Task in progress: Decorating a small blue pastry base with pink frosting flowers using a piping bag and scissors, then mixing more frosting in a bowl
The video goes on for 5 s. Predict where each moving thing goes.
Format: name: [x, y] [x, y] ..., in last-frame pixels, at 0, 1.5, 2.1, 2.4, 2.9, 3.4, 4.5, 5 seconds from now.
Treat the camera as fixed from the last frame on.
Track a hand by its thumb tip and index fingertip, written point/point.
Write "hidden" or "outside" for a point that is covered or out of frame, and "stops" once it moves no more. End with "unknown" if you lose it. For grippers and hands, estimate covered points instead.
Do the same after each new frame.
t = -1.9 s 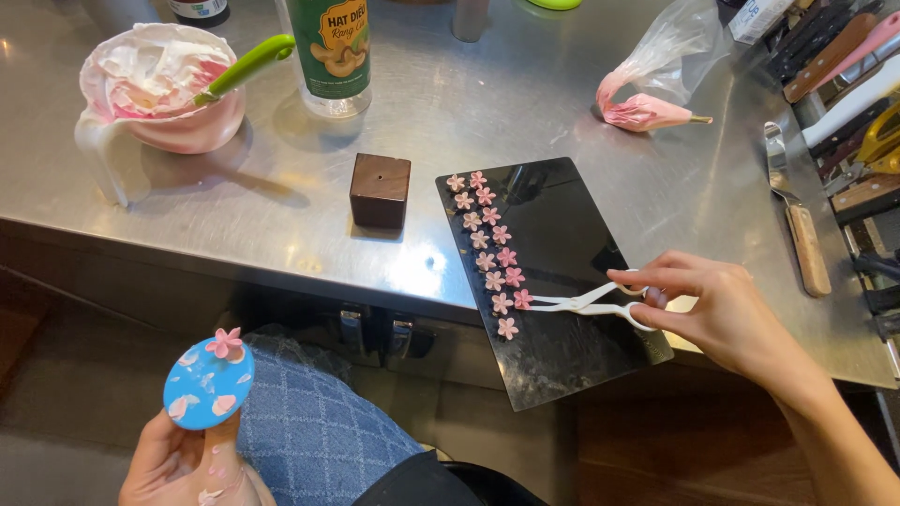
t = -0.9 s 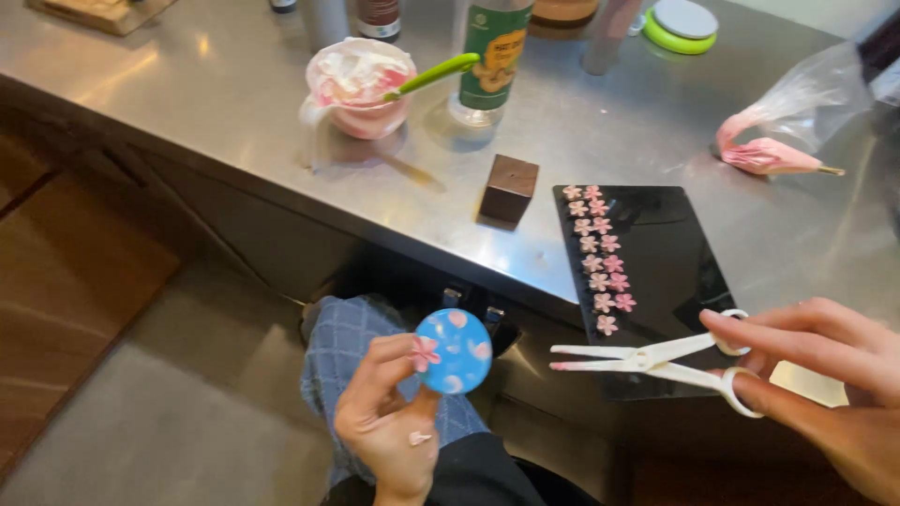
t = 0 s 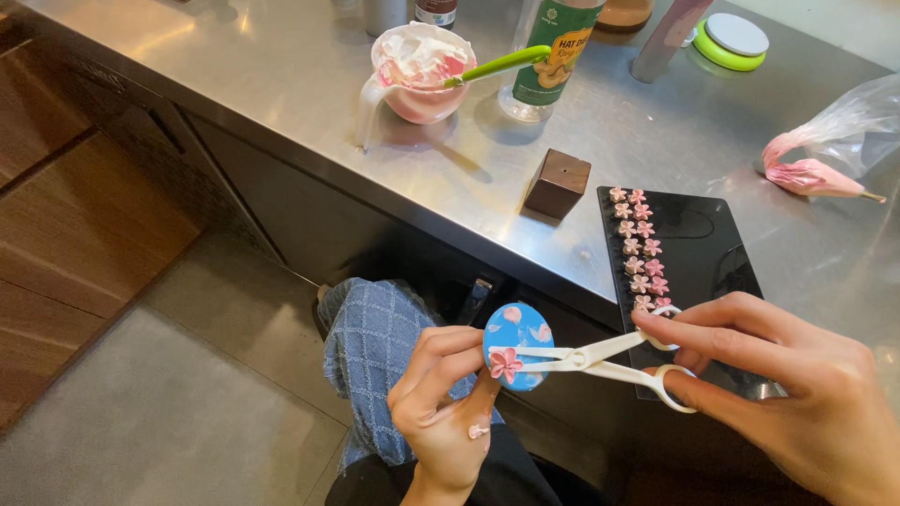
white plastic scissors: [593, 360] [716, 353] [716, 350] [773, 342] [787, 278] stops
blue round flower nail: [517, 346] [415, 300] [417, 299] [418, 290] [544, 131] [554, 135] [563, 159] [563, 159]
clear piping bag with pink frosting: [823, 148] [823, 148] [823, 148] [823, 148] [823, 148] [824, 138] outside outside
pink frosting flower: [505, 364] [656, 331] stops
left hand: [503, 351]/[499, 355] [433, 308]/[412, 301] [437, 311]/[414, 306] [443, 301]/[418, 289] [549, 150]/[512, 144] [558, 150]/[522, 142] unknown
right hand: [664, 374]/[637, 326] [773, 373]/[754, 336] [771, 377]/[755, 331] [841, 371]/[828, 322] [849, 273]/[843, 264] [758, 183]/[783, 171] outside outside/[60, 282]

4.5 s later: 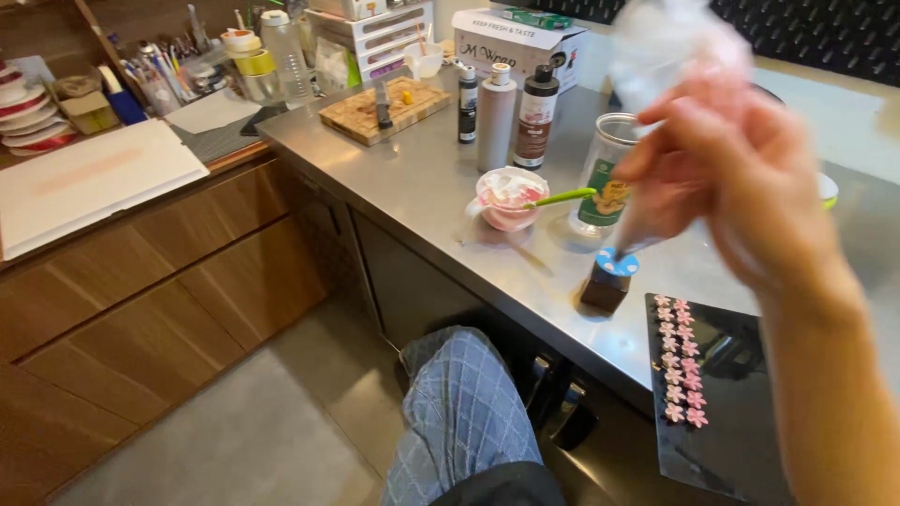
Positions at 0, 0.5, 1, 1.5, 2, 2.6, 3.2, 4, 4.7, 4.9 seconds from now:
clear piping bag with pink frosting: [682, 77] [260, 215] [489, 132] [572, 184] [542, 179] [491, 92] outside [505, 96] [499, 119] [515, 136]
white handled bowl of frosting: [510, 198] [510, 198] [510, 198] [499, 194] [455, 179] [424, 139] stops
right hand: [677, 107]/[647, 118] [286, 257]/[316, 284] [517, 162]/[490, 148] [529, 206]/[523, 199] [508, 211]/[507, 200] [468, 119]/[454, 122] outside [485, 103]/[457, 131] [482, 128]/[464, 145] [491, 140]/[500, 147]

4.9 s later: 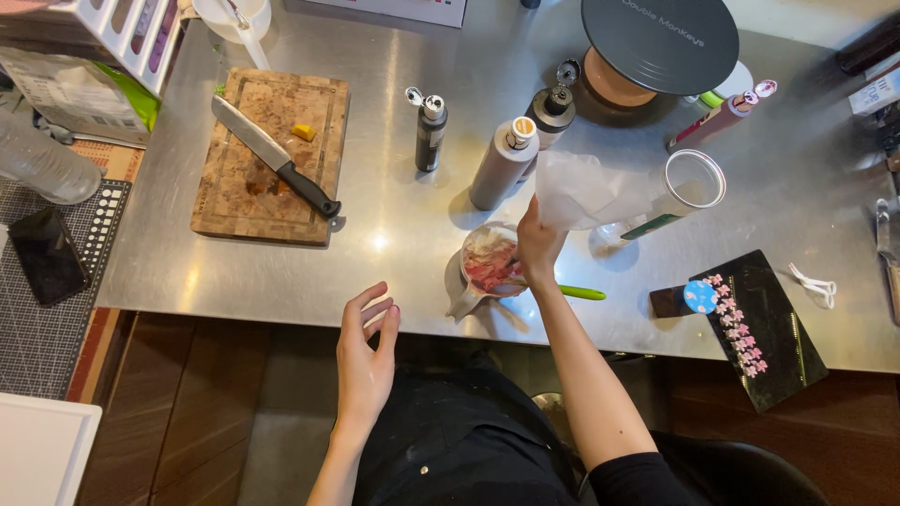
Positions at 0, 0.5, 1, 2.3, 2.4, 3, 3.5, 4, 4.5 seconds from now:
clear piping bag with pink frosting: [577, 194] [587, 191] [566, 188] [632, 299] [626, 296] [612, 295] [612, 302] [617, 316] [627, 330]
left hand: [392, 311]/[385, 291] [394, 308]/[388, 291] [429, 294]/[430, 279] [643, 340]/[617, 355] [636, 339]/[611, 355] [613, 347]/[588, 358] [610, 353]/[584, 366] [613, 364]/[585, 379] [637, 372]/[602, 391]
right hand: [537, 197]/[539, 193] [553, 197]/[555, 190] [533, 199]/[532, 190] [534, 256]/[538, 191] [526, 254]/[529, 192] [509, 249]/[509, 195] [508, 250]/[512, 197] [507, 252]/[511, 199] [504, 259]/[499, 209]

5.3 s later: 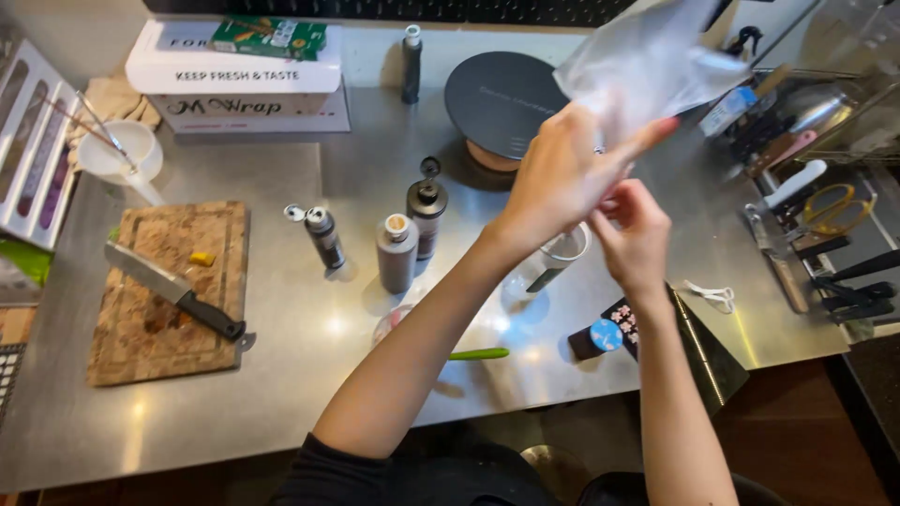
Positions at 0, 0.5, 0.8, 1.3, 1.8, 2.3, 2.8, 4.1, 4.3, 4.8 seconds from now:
clear piping bag with pink frosting: [626, 84] [614, 175] [634, 182] [637, 227] [620, 229] [571, 241] [563, 240] stops
white handled bowl of frosting: [394, 330] [394, 330] [394, 330] [394, 330] [394, 330] [394, 330] [394, 330] [393, 321] [371, 323] [362, 329]
green spatula: [474, 354] [474, 354] [474, 354] [474, 354] [474, 354] [474, 354] [474, 354] [446, 310] [414, 347] [413, 312]
left hand: [668, 130]/[608, 153] [591, 204]/[589, 217] [590, 214]/[604, 213] [597, 206]/[573, 208] [551, 231]/[553, 230] [491, 228]/[490, 224] [489, 242]/[472, 241] [391, 380]/[373, 390] [366, 393]/[356, 408] [333, 417]/[338, 425]
right hand: [587, 208]/[600, 205] [633, 185]/[622, 193] [695, 177]/[654, 161] [629, 232]/[611, 222] [611, 215]/[609, 211] [599, 230]/[586, 216] [590, 234]/[592, 229] [517, 301]/[469, 299] [473, 344]/[431, 331] [471, 313]/[429, 307]

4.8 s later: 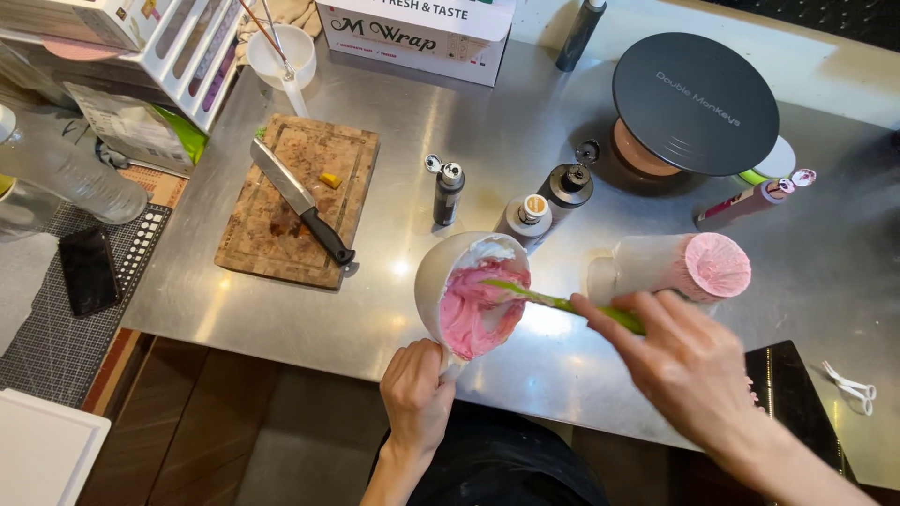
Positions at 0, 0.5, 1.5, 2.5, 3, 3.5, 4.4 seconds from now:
white handled bowl of frosting: [472, 292] [481, 294] [493, 300] [500, 300] [493, 292] [508, 306] [529, 299]
green spatula: [557, 302] [562, 336] [574, 336] [570, 334] [567, 383] [617, 331] [587, 353]
left hand: [426, 368]/[432, 379] [429, 370]/[442, 371] [438, 387]/[447, 389] [461, 349]/[460, 376] [482, 352]/[458, 377] [457, 369]/[461, 387] [494, 348]/[484, 383]
right hand: [613, 323]/[571, 302] [605, 354]/[579, 326] [638, 346]/[593, 326] [635, 353]/[606, 323] [613, 388]/[576, 403] [681, 343]/[627, 323] [626, 382]/[614, 361]

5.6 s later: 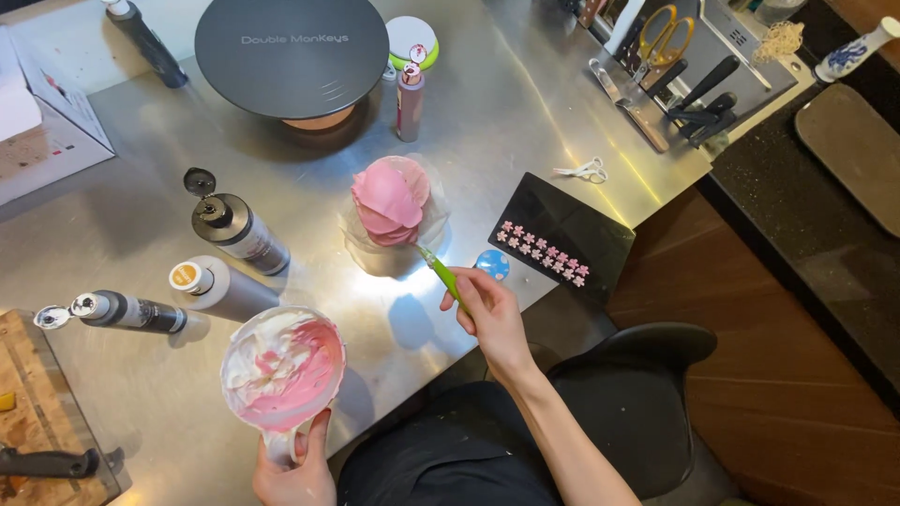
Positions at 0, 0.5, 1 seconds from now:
white handled bowl of frosting: [283, 368] [292, 373] [303, 370]
green spatula: [430, 260] [443, 227] [431, 225]
right hand: [458, 278]/[439, 274] [463, 253]/[451, 244] [445, 261]/[443, 237]

